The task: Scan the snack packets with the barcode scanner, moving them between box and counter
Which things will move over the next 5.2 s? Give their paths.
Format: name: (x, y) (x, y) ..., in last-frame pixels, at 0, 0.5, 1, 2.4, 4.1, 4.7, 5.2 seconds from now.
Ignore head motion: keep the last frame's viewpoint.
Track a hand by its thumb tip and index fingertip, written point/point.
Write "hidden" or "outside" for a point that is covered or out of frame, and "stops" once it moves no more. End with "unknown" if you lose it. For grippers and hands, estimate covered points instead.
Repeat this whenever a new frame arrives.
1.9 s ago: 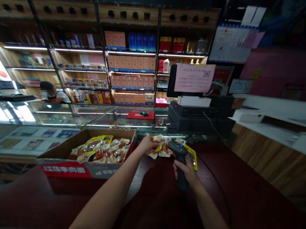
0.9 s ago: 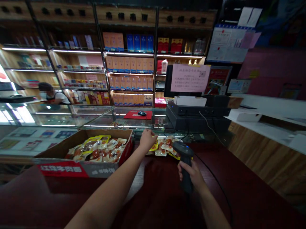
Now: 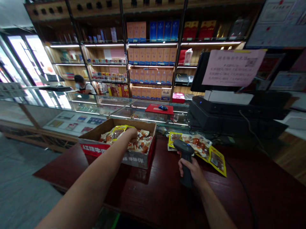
dark handheld barcode scanner: (185, 160) (186, 161) (185, 162) (209, 165) (187, 162) (190, 163) (190, 164)
white and orange snack packet: hidden (143, 126) (160, 134) (178, 138) (214, 161) stops
white and orange snack packet: hidden hidden hidden hidden hidden (144, 135) (153, 135)
left hand: (136, 139)/(137, 137) (145, 129)/(144, 128) (159, 138)/(160, 135) (181, 136)/(177, 131) (143, 140)/(141, 139) (142, 140)/(140, 138) unknown
right hand: (180, 159)/(178, 154) (181, 160)/(178, 155) (179, 165)/(177, 160) (202, 162)/(199, 157) (182, 160)/(180, 155) (185, 162)/(183, 157) (185, 163)/(182, 158)

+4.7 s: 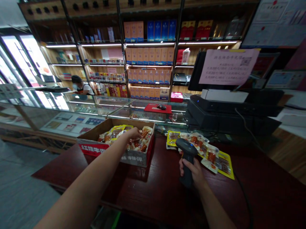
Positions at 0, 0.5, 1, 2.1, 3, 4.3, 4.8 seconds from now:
dark handheld barcode scanner: (188, 160) (188, 161) (189, 160) (186, 163) (189, 162) (233, 172) (182, 157)
white and orange snack packet: (143, 134) (152, 134) (164, 135) (160, 137) (166, 139) (199, 141) (204, 146)
right hand: (183, 159)/(181, 155) (183, 160)/(180, 155) (185, 160)/(182, 154) (179, 162)/(180, 159) (184, 158)/(182, 155) (224, 165)/(222, 164) (176, 154)/(176, 152)

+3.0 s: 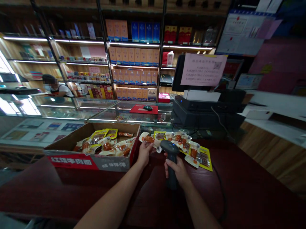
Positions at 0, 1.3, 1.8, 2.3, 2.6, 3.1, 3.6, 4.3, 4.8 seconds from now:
dark handheld barcode scanner: (171, 161) (209, 166) (164, 157) (166, 157) (165, 159) (162, 160) (159, 163) (184, 160) (222, 169)
white and orange snack packet: (150, 141) (181, 140) (185, 144) (185, 144) (185, 144) (185, 144) (185, 144) hidden hidden
white and orange snack packet: hidden hidden hidden (122, 137) (120, 131) (131, 133) (132, 135) (152, 129) hidden
left hand: (155, 143)/(152, 142) (178, 138)/(177, 136) (124, 141)/(122, 140) (122, 139)/(121, 139) (117, 127)/(115, 128) (124, 133)/(125, 130) (126, 134)/(126, 131) (146, 127)/(145, 127) unknown
right hand: (166, 159)/(166, 155) (201, 160)/(200, 160) (158, 155)/(159, 153) (160, 157)/(161, 153) (160, 158)/(160, 154) (157, 163)/(155, 158) (154, 164)/(154, 162) (178, 156)/(178, 153) (215, 163)/(211, 161)

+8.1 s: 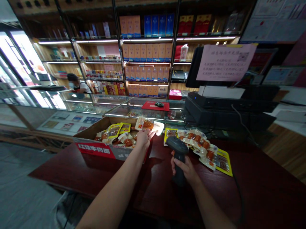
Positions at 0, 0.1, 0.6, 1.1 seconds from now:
dark handheld barcode scanner: (179, 158) (179, 158) (184, 156) (219, 160)
white and orange snack packet: (149, 125) (149, 125) (154, 126) (187, 133)
left hand: (150, 130)/(146, 129) (149, 130)/(146, 130) (154, 129)/(152, 129) (187, 131)/(186, 133)
right hand: (174, 158)/(173, 155) (174, 158)/(173, 155) (179, 154)/(178, 150) (212, 154)/(209, 155)

